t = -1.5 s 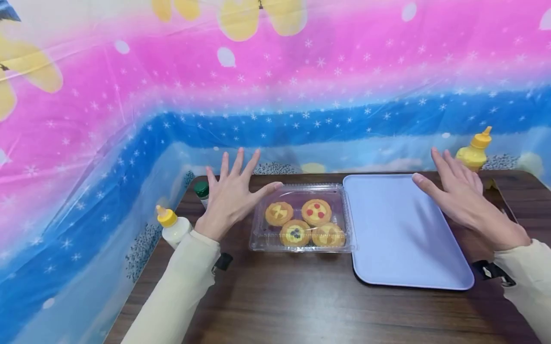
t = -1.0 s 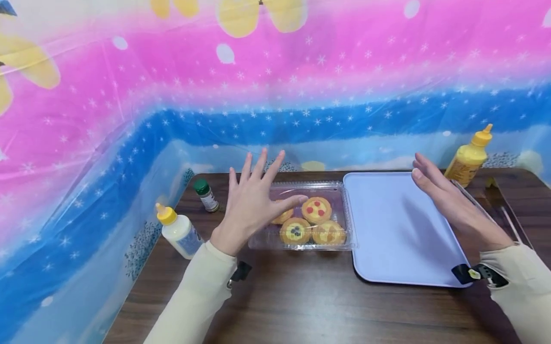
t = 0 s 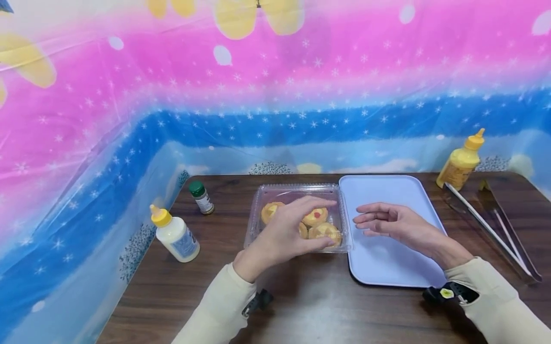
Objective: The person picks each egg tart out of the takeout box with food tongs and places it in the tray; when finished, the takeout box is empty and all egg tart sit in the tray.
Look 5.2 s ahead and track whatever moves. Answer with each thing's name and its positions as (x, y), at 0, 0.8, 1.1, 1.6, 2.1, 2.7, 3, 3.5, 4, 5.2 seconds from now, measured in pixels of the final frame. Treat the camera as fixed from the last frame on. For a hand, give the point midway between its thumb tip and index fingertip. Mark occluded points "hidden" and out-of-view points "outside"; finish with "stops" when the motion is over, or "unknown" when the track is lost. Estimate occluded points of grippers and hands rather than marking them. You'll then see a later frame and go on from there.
left hand: (327, 220) (335, 244) (337, 247) (336, 247) (334, 246) (330, 247) (326, 243) (327, 244) (327, 244) (325, 237)
right hand: (353, 215) (346, 245) (346, 247) (347, 247) (346, 248) (346, 248) (343, 252) (338, 244) (340, 245) (337, 228)

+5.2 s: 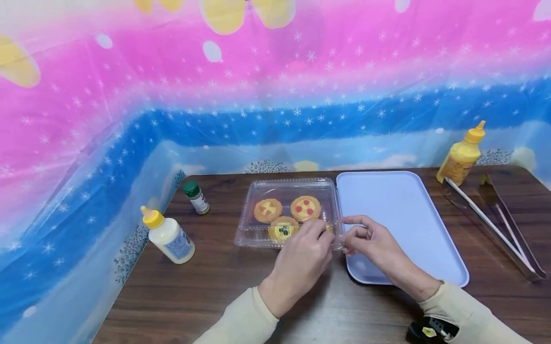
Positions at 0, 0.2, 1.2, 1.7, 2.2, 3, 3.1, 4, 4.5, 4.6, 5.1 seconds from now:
left hand: (320, 236) (308, 228) (254, 224) (249, 228) (249, 229) (245, 228) (245, 227) (239, 184) (243, 157) (244, 153) (250, 148)
right hand: (334, 226) (334, 225) (337, 222) (338, 219) (337, 217) (337, 217) (337, 218) (335, 222) (336, 228) (336, 231) (339, 239)

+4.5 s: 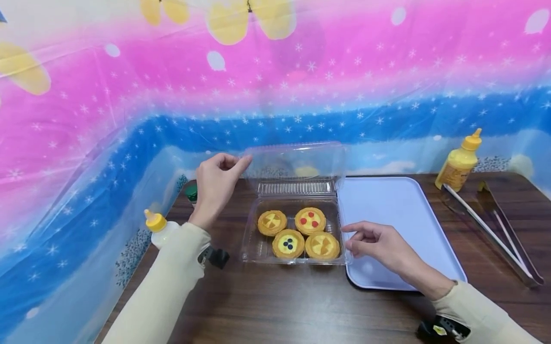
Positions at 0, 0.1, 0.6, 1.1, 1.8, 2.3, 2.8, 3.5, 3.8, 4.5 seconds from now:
clear plastic takeout box: (295, 212) (296, 213) (298, 214) (296, 221) (295, 233) stops
left hand: (244, 161) (246, 158) (252, 153) (250, 164) (251, 175) (252, 182) (251, 185) (246, 201) (247, 211) (250, 220)
right hand: (335, 233) (336, 235) (339, 244) (340, 250) stops

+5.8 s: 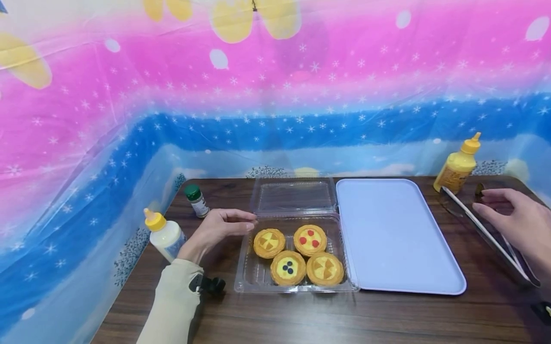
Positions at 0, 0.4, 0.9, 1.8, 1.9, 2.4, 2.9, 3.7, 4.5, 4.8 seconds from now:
metal food tongs: (488, 235) (488, 235) (491, 230) (503, 196) (502, 192) (463, 185) (405, 198) (333, 226) (298, 240) (294, 241)
right hand: (466, 199) (480, 214) (479, 225) (503, 202) (503, 200) (465, 195) (409, 204) (334, 229) (301, 238) (299, 239)

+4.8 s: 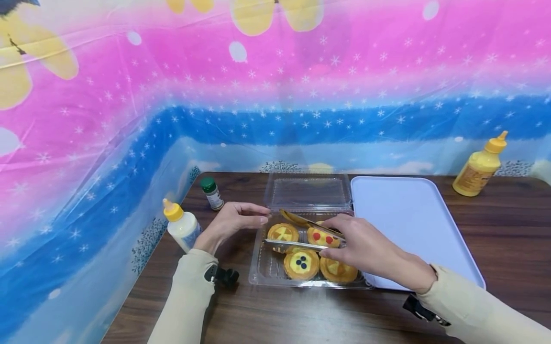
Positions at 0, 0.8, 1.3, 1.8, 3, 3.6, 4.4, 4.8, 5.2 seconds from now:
metal food tongs: (312, 236) (312, 239) (312, 238) (312, 234) (361, 195) (385, 184) (393, 188) stops
egg tart with mango pieces: (282, 237) (282, 237) (283, 237) (282, 233) (330, 187) (359, 176) (373, 180) stops
right hand: (313, 235) (312, 239) (313, 240) (313, 237) (362, 203) (383, 193) (392, 196) stops

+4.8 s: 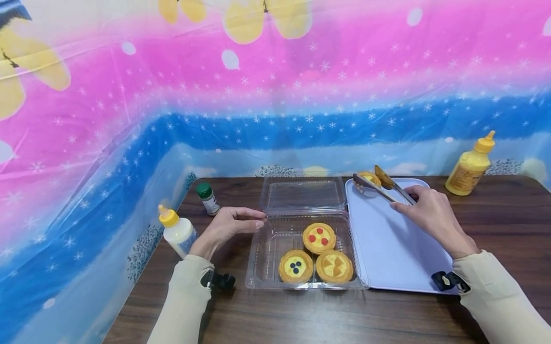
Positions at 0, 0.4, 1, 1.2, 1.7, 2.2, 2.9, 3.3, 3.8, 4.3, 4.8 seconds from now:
metal food tongs: (388, 189) (390, 187) (386, 191) (381, 198) (357, 229) (345, 246) (335, 254) (330, 255) (330, 256) (338, 239) (359, 215)
egg tart with blueberries: (295, 268) (295, 268) (295, 268) (295, 268) (295, 268) (295, 268) (295, 268) (295, 268) (294, 265) (296, 243) (314, 215)
right hand: (387, 197) (389, 194) (383, 197) (378, 202) (359, 229) (345, 243) (334, 249) (331, 250) (330, 251) (339, 237) (361, 218)

